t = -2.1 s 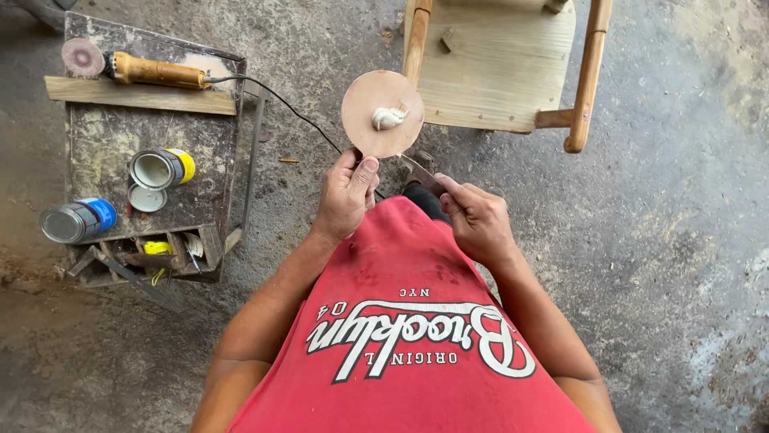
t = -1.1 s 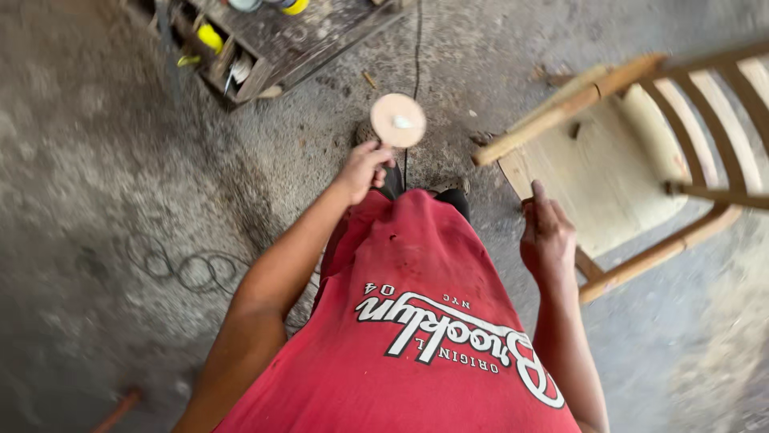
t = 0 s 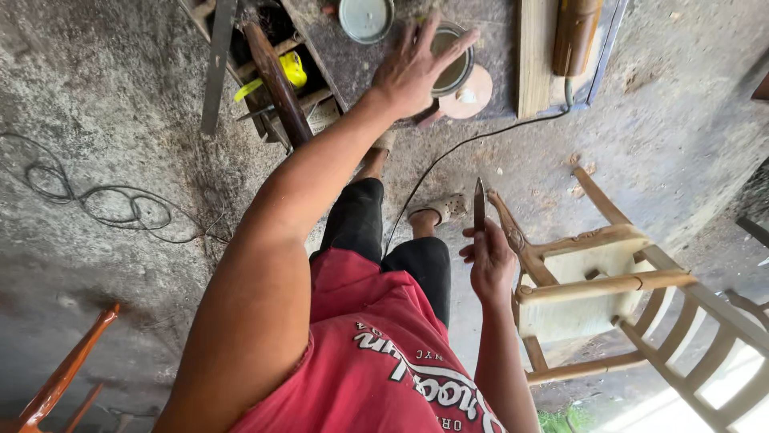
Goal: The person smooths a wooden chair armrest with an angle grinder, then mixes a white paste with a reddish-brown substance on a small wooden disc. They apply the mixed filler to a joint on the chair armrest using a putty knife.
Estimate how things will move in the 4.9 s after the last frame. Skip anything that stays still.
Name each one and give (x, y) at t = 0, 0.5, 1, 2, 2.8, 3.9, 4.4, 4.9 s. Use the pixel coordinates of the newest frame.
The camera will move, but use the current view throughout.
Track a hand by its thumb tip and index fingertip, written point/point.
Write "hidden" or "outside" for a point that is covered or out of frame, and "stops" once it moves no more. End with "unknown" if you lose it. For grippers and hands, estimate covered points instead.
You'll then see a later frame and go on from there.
putty knife: (479, 208) (456, 197) (465, 190) (495, 122) (485, 129) (495, 107) (457, 141) (454, 133)
blue-labeled can of reddish paste: hidden hidden outside (451, 107) (448, 106) (435, 114) (425, 110) (453, 130)
metal lid of the blue-labeled can: hidden hidden outside (503, 132) (517, 137) (472, 150) (459, 150) (509, 182)
right hand: (480, 236)/(476, 225) (459, 219)/(455, 213) (464, 213)/(467, 203) (458, 124)/(472, 114) (444, 130)/(450, 120) (501, 127)/(518, 86) (483, 167)/(476, 150) (472, 153)/(473, 157)

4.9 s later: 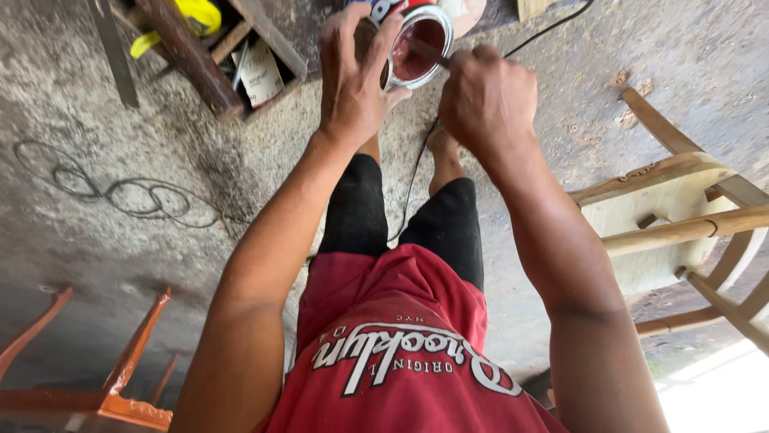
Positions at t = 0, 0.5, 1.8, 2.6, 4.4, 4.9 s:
round wooden mixing disc with handle: (465, 12) (465, 12) (465, 12) (465, 12) (432, 9) (449, 80)
putty knife: (433, 54) (434, 72) (398, 81) (384, 95) (487, 20) (485, 129)
blue-labeled can of reddish paste: (412, 42) (408, 42) outside stops
metal lid of the blue-labeled can: (387, 72) (379, 77) (314, 56) (300, 70) outside outside
left hand: (406, 95)/(396, 20) (404, 98)/(392, 24) (348, 95)/(309, 17) (260, 61)/(290, 30) (425, 33)/outside (417, 133)/(416, 115)
right hand: (460, 78)/(464, 85) (454, 87)/(458, 89) (405, 115)/(416, 79) (398, 128)/(394, 96) (505, 49)/outside (483, 173)/(499, 134)

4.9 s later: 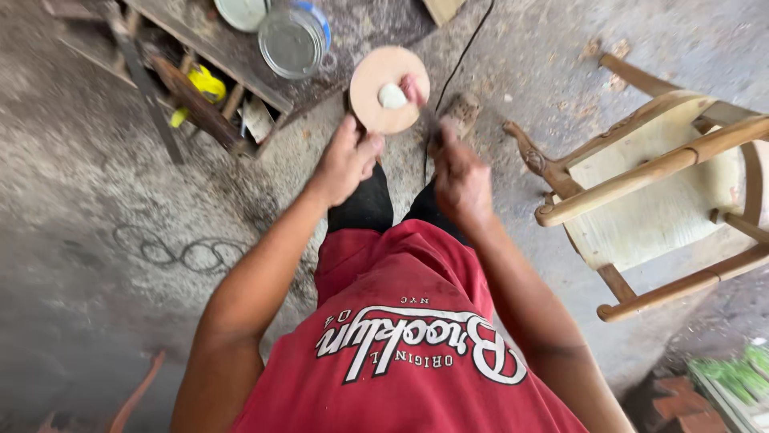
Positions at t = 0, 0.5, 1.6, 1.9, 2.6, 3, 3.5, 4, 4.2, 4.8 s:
round wooden mixing disc with handle: (389, 90) (431, 117) (619, 188) (680, 272) (732, 346) (727, 335) (692, 315) (700, 320) (710, 331) (691, 328)
putty knife: (429, 118) (466, 154) (576, 242) (619, 289) (682, 352) (707, 367) (685, 353) (692, 361) (682, 363) (691, 362)
left hand: (380, 134)/(377, 121) (413, 170)/(410, 152) (532, 210)/(550, 183) (590, 274)/(625, 245) (650, 334)/(668, 312) (647, 324)/(675, 295) (614, 309)/(643, 282) (623, 311)/(645, 290) (633, 318)/(670, 296) (618, 315)/(642, 294)
right hand: (440, 152)/(438, 119) (480, 193)/(488, 157) (564, 279)/(602, 262) (594, 312)/(641, 306) (648, 366)/(694, 368) (661, 375)/(698, 374) (643, 363)/(678, 360) (636, 368)/(673, 366) (641, 374)/(680, 372) (632, 369)/(672, 373)

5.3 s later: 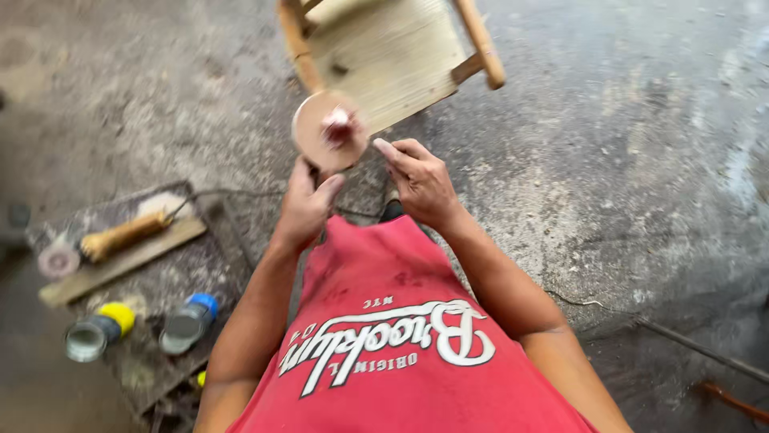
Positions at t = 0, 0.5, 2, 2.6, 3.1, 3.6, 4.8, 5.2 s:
round wooden mixing disc with handle: (330, 130) (337, 141) (493, 47) outside outside outside outside outside
putty knife: (363, 137) (377, 141) (538, 45) outside outside outside outside outside
left hand: (337, 176)/(328, 159) (343, 184)/(333, 157) (507, 84)/(491, 71) (525, 23)/(506, 10) outside (552, 4)/(532, 4) (538, 34)/(508, 21) (547, 17)/(524, 4)
right hand: (391, 172)/(376, 149) (393, 174)/(378, 155) (557, 64)/(548, 43) outside outside outside outside outside

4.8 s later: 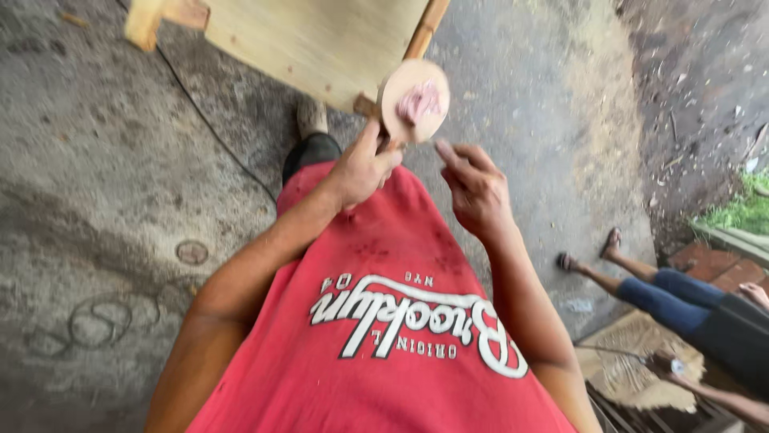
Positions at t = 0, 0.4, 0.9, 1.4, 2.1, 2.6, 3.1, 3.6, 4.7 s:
round wooden mixing disc with handle: (415, 101) (424, 103) (431, 101) (436, 99) (434, 92) (444, 107) (441, 112) (432, 101) (438, 99)
putty knife: (433, 138) (476, 122) (438, 145) (481, 117) (444, 130) (484, 115) (483, 124) (453, 136) (451, 146)
left hand: (398, 158)/(398, 117) (409, 154)/(412, 121) (416, 153)/(416, 128) (421, 151)/(417, 135) (416, 154)/(418, 113) (420, 160)/(422, 133) (419, 164)/(422, 138) (412, 158)/(415, 118) (416, 151)/(416, 126)
right hand: (460, 162)/(454, 137) (488, 156)/(485, 127) (470, 170)/(467, 141) (479, 156)/(476, 130) (481, 159)/(480, 133) (495, 151)/(495, 125) (483, 158)/(483, 133) (479, 164)/(475, 141) (481, 170)/(480, 146)

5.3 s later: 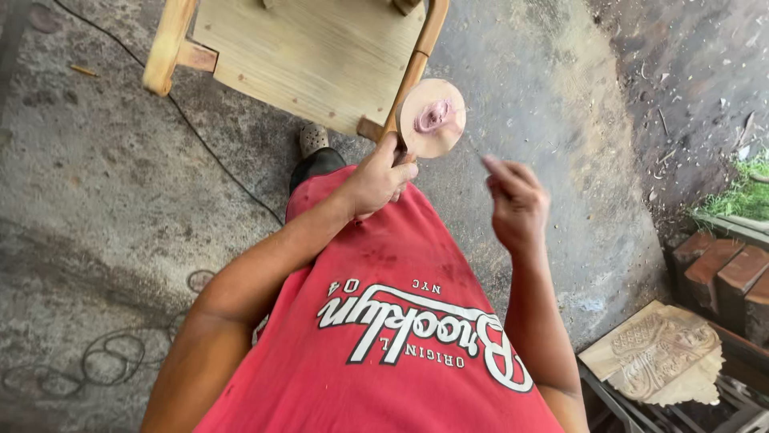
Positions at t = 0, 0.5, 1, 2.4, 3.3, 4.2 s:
round wooden mixing disc with handle: (431, 118) (429, 121) (419, 119) (420, 91) (420, 105) (431, 108)
putty knife: (476, 149) (459, 154) (473, 149) (452, 169) (466, 144) (477, 131)
left hand: (418, 169)/(414, 154) (409, 173)/(413, 144) (402, 164)/(404, 147) (403, 146)/(406, 128) (397, 160)/(403, 136) (409, 157)/(410, 137)
right hand: (481, 179)/(477, 158) (474, 179)/(471, 156) (475, 193)/(484, 163) (480, 192)/(474, 174) (481, 176)/(482, 150) (479, 169)/(478, 144)

